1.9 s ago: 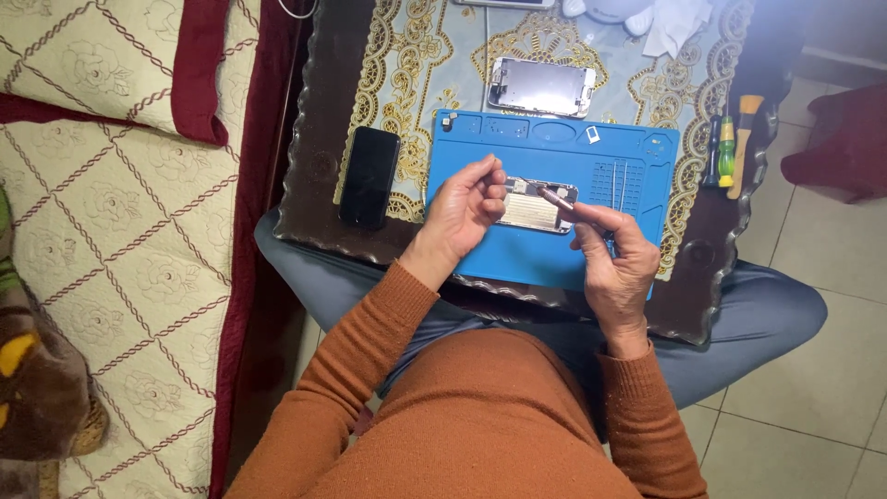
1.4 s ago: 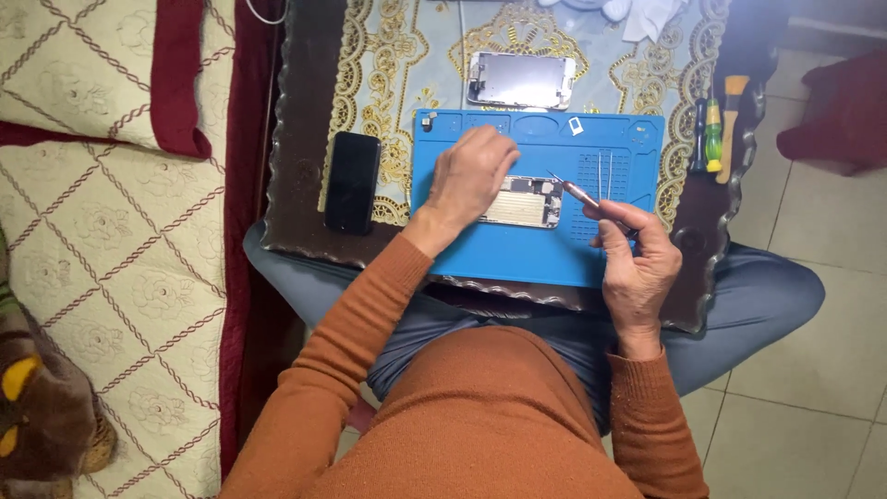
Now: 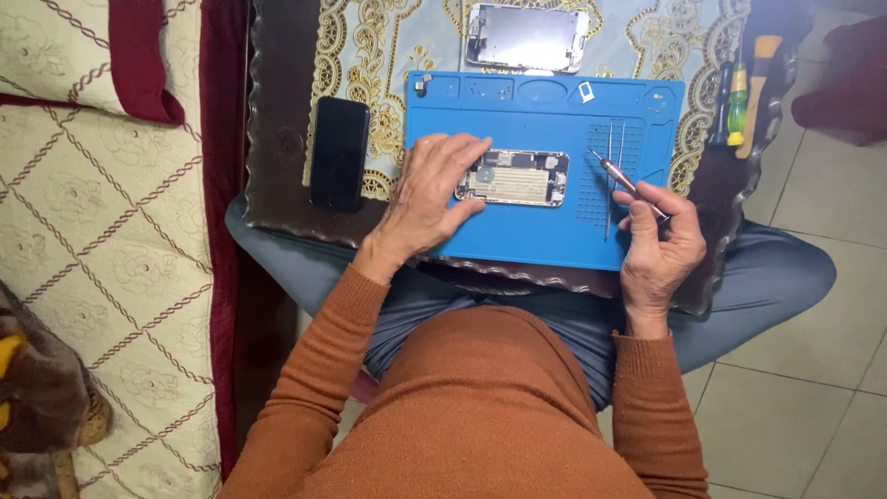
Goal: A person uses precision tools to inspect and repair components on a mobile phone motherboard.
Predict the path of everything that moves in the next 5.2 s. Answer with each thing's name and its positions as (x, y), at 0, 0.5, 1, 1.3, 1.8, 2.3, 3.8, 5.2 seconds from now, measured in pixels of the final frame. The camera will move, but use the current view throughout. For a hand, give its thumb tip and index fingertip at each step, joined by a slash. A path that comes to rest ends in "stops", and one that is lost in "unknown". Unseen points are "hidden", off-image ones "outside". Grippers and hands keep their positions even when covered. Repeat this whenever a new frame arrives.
silver precision screwdriver: (626, 183) (627, 189) (623, 190) (621, 189) (619, 186) (619, 188) (556, 161) (559, 165)
opened phone chassis with motherboard: (511, 177) (509, 181) (506, 183) (506, 187) (505, 195) stops
left hand: (486, 204)/(491, 142) (481, 208)/(490, 144) (484, 210)/(488, 148) (485, 211)/(493, 166) (482, 216)/(495, 180) (483, 214)/(496, 176) (480, 156)/(485, 138) (497, 123)/(507, 135)
right hand: (633, 195)/(638, 184) (632, 197)/(637, 187) (628, 198)/(630, 187) (627, 198)/(630, 187) (624, 196)/(629, 186) (622, 196)/(625, 186) (559, 176)/(558, 164) (573, 181)/(576, 166)

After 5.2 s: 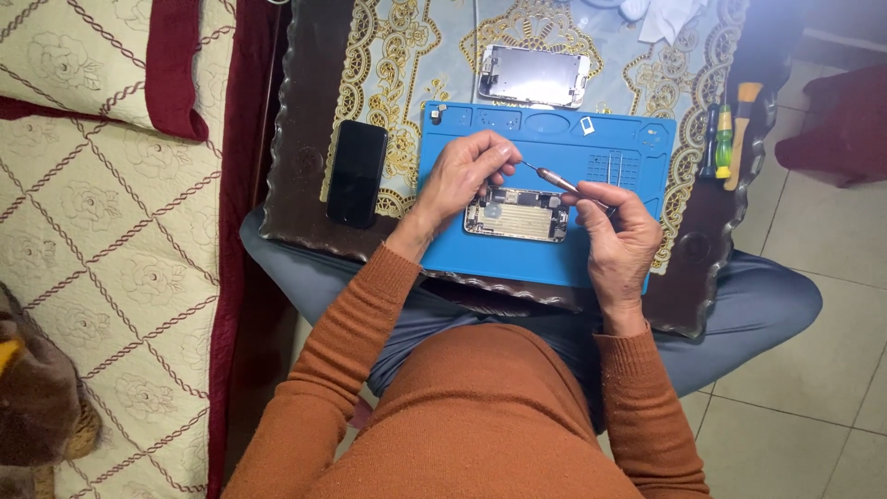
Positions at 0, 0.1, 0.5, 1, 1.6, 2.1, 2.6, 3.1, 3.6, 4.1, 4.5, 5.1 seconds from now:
silver precision screwdriver: (564, 184) (565, 184) (567, 183) (567, 182) (564, 182) (561, 180) (562, 180) (574, 184) (547, 191) (545, 192) (537, 192) (523, 187)
left hand: (507, 147)/(516, 159) (508, 146)/(516, 158) (515, 154)/(517, 158) (515, 151)/(515, 156) (507, 144)/(512, 152) (508, 144)/(512, 152) (507, 145)/(512, 153) (491, 166)/(492, 165) (495, 193)/(493, 180) stops
right hand: (577, 200)/(580, 186) (579, 199)/(581, 185) (579, 197)/(582, 184) (577, 192)/(580, 179) (571, 192)/(574, 179) (569, 191)/(570, 178) (573, 189)/(573, 178) (585, 190)/(585, 182) (549, 193)/(556, 187) (547, 196)/(553, 190) (542, 196)/(548, 193) (525, 178)/(536, 179)

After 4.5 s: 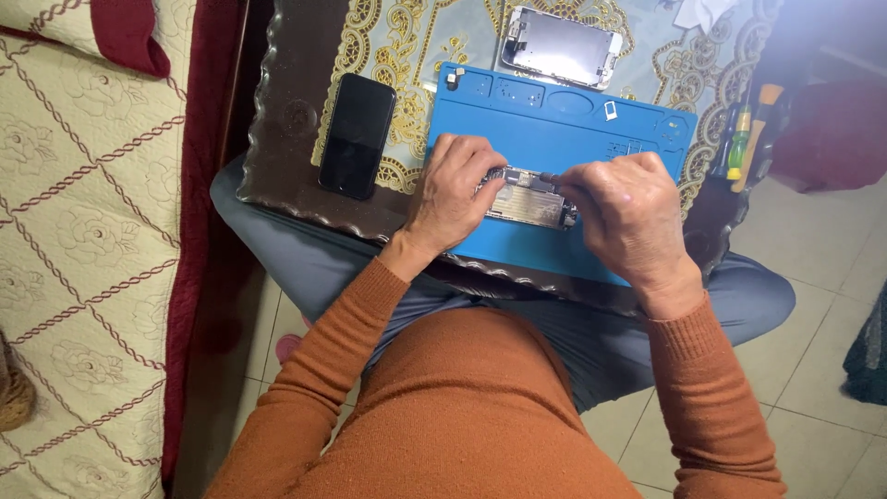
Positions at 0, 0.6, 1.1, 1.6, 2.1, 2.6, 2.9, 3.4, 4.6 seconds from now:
right hand: (562, 185)/(569, 183) (547, 164)/(560, 167) (563, 166)/(574, 169) (559, 165)/(574, 164) (559, 169)/(576, 170) (568, 170)/(576, 178) (569, 170)/(580, 172) (566, 165)/(588, 171) (565, 169)/(582, 162)

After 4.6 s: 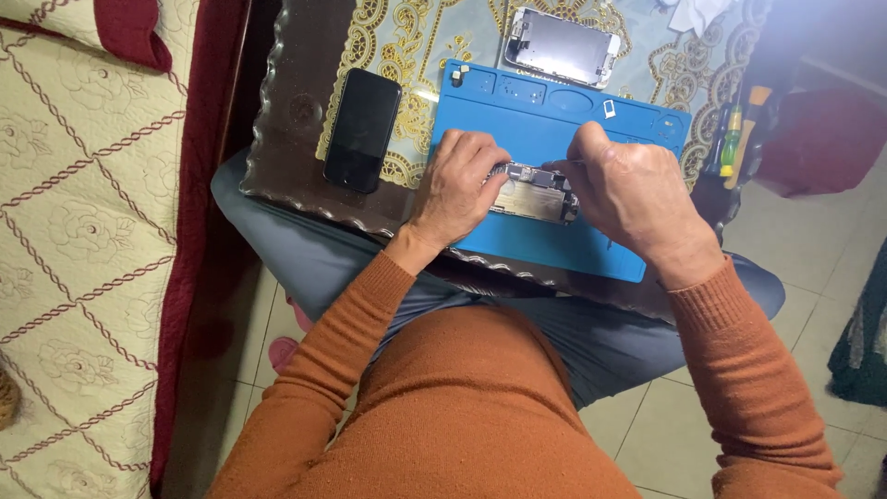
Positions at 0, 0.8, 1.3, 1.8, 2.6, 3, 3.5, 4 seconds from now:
silver precision screwdriver: (554, 165) (553, 168) (556, 169) (581, 165) (588, 171) (591, 173) stops
left hand: (505, 174)/(507, 161) (506, 174)/(507, 160) (504, 174)/(506, 160) (507, 171)/(508, 156) (519, 130)/(527, 142) (518, 134)/(524, 144) (531, 144)/(526, 146) (522, 135)/(524, 140)
right hand: (566, 166)/(582, 159) (564, 170)/(583, 165) (567, 170)/(588, 165) (581, 172)/(592, 166) (594, 178)/(601, 170) stops

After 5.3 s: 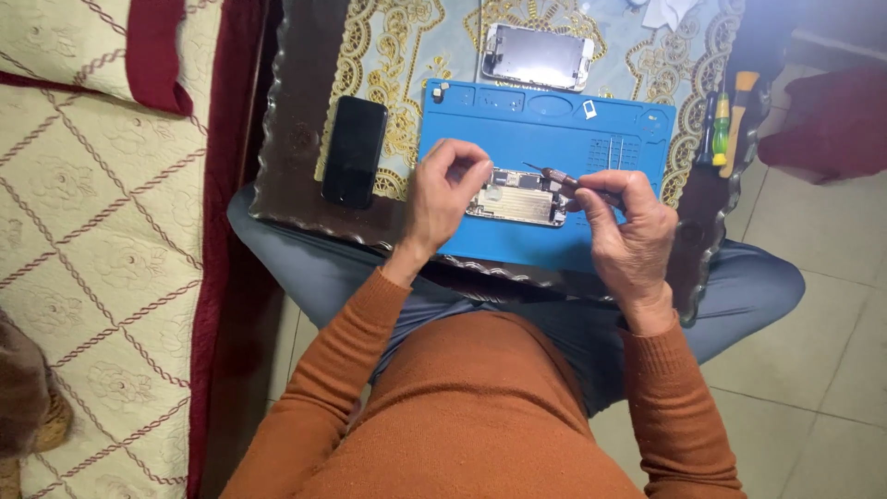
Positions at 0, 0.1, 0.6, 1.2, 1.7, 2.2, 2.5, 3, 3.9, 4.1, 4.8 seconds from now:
silver precision screwdriver: (571, 182) (575, 185) (568, 190) (561, 188) (560, 187) (561, 186) (569, 185) (584, 183) (626, 207) (624, 211) (596, 209)
opened phone chassis with motherboard: (516, 197) (513, 195) (510, 198) (510, 198) (510, 197) (510, 197) (511, 183) (514, 167) (521, 170) stops
left hand: (491, 168)/(487, 163) (492, 185)/(486, 166) (508, 218)/(504, 181) (508, 220)/(504, 181) (509, 220)/(505, 181) (509, 220)/(505, 181) (508, 205)/(505, 165) (513, 192)/(514, 152) (510, 200)/(517, 146) (511, 204)/(522, 155) (524, 179)/(537, 187)
right hand: (582, 189)/(586, 180) (585, 192)/(587, 184) (573, 197)/(576, 192) (567, 195)/(568, 191) (567, 194)/(568, 191) (567, 193)/(567, 189) (575, 190)/(576, 186) (591, 186)/(591, 183) (638, 204)/(638, 203) (634, 208)/(635, 208) (612, 204)/(608, 205)

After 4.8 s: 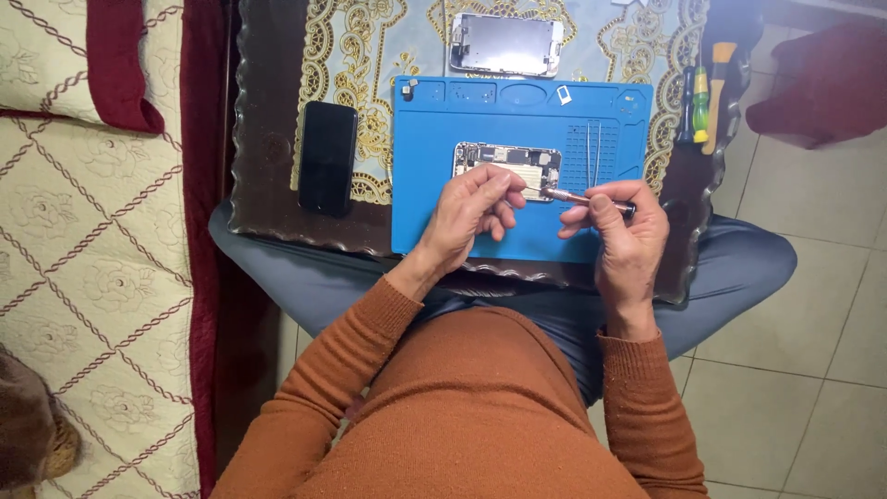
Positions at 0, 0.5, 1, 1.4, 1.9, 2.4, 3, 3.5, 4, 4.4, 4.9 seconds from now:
silver precision screwdriver: (581, 200) (575, 200) (569, 202) (568, 203) (568, 202) (569, 169) (554, 158) (571, 162) (554, 108) (554, 108) (537, 151)
left hand: (506, 174)/(521, 181) (509, 178)/(516, 185) (504, 178)/(510, 186) (505, 179)/(511, 188) (497, 173)/(513, 182) (502, 209)/(503, 197) (498, 209)/(503, 196) (500, 209)/(504, 197) (499, 209)/(504, 197) (495, 204)/(499, 193) (468, 146)/(476, 145)
right hand: (596, 194)/(593, 194) (586, 197)/(586, 196) (577, 201)/(580, 199) (575, 201)/(577, 200) (577, 200)/(578, 199) (569, 170)/(574, 170) (558, 158)/(561, 161) (574, 162)/(577, 163) (556, 111)/(556, 105) (558, 111)/(557, 107) (554, 152)/(552, 147)

